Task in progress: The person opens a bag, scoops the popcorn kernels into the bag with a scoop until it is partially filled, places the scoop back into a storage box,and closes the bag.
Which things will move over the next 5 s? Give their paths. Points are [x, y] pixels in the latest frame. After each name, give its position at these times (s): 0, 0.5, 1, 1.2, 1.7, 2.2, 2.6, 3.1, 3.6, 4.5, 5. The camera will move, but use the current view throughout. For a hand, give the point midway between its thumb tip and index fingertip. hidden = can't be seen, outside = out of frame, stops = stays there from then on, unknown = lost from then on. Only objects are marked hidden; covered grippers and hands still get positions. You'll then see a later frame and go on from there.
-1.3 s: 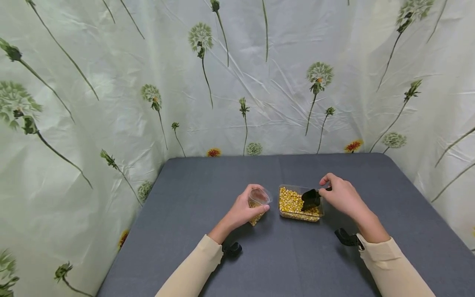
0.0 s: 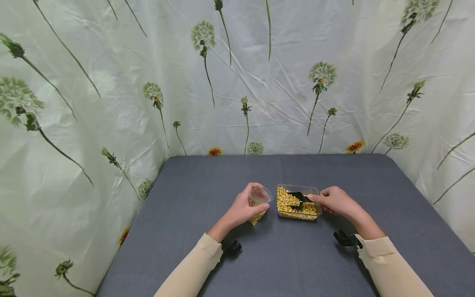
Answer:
black plastic scoop: [301, 198] [308, 199] [311, 202] [311, 202] [311, 200] [311, 197] [311, 195] [309, 193] [305, 189] [286, 193] [280, 196]
right hand: [316, 203] [321, 204] [323, 209] [324, 210] [325, 207] [325, 205] [324, 203] [322, 199] [318, 196] [302, 198] [294, 200]

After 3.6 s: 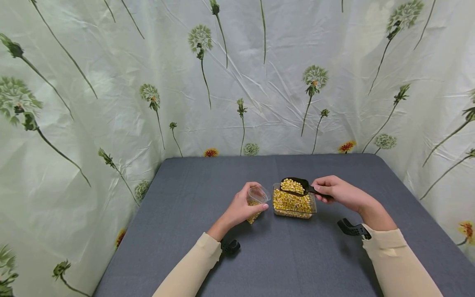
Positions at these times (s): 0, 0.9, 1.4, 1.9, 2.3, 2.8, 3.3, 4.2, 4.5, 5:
black plastic scoop: [300, 186] [282, 191] [276, 194] [272, 194] [271, 193] stops
right hand: [313, 193] [297, 196] [290, 197] [286, 198] [284, 196] [283, 192] stops

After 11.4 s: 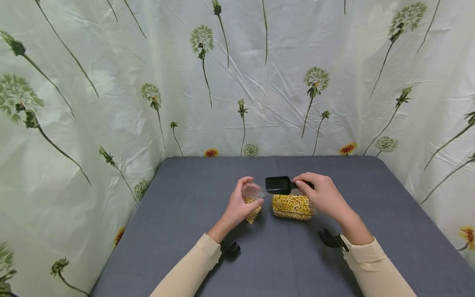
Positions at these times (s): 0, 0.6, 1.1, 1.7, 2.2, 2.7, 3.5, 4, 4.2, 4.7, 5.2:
black plastic scoop: [282, 185] [297, 194] [300, 201] [302, 203] [293, 202] [302, 203] [307, 198] [309, 196] [308, 194] [302, 192] [292, 189]
right hand: [293, 184] [306, 191] [307, 195] [312, 199] [302, 203] [314, 205] [320, 204] [323, 202] [322, 201] [315, 197] [307, 193]

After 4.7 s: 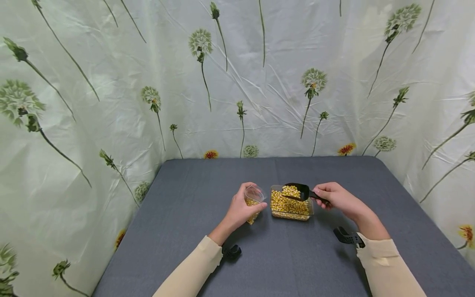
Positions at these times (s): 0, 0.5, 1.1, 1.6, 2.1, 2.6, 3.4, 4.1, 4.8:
black plastic scoop: [301, 192] [291, 189] [282, 187] [275, 189] [271, 191] [269, 191] stops
right hand: [314, 197] [306, 193] [296, 191] [288, 192] [284, 192] [283, 192] [282, 190] stops

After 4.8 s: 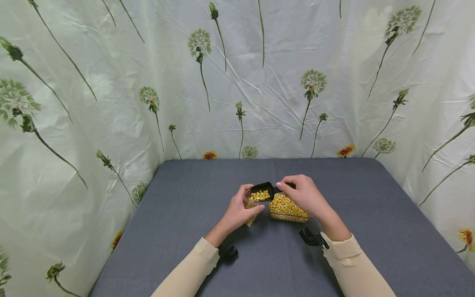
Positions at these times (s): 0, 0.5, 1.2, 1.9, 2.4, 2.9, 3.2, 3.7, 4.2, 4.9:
black plastic scoop: [266, 191] [266, 191] [266, 191] [267, 192] [267, 191] [266, 191] [269, 189] [283, 186] [285, 194] [288, 201]
right hand: [278, 191] [277, 190] [275, 189] [273, 190] [274, 190] [275, 189] [278, 186] [296, 184] [298, 193] [302, 199]

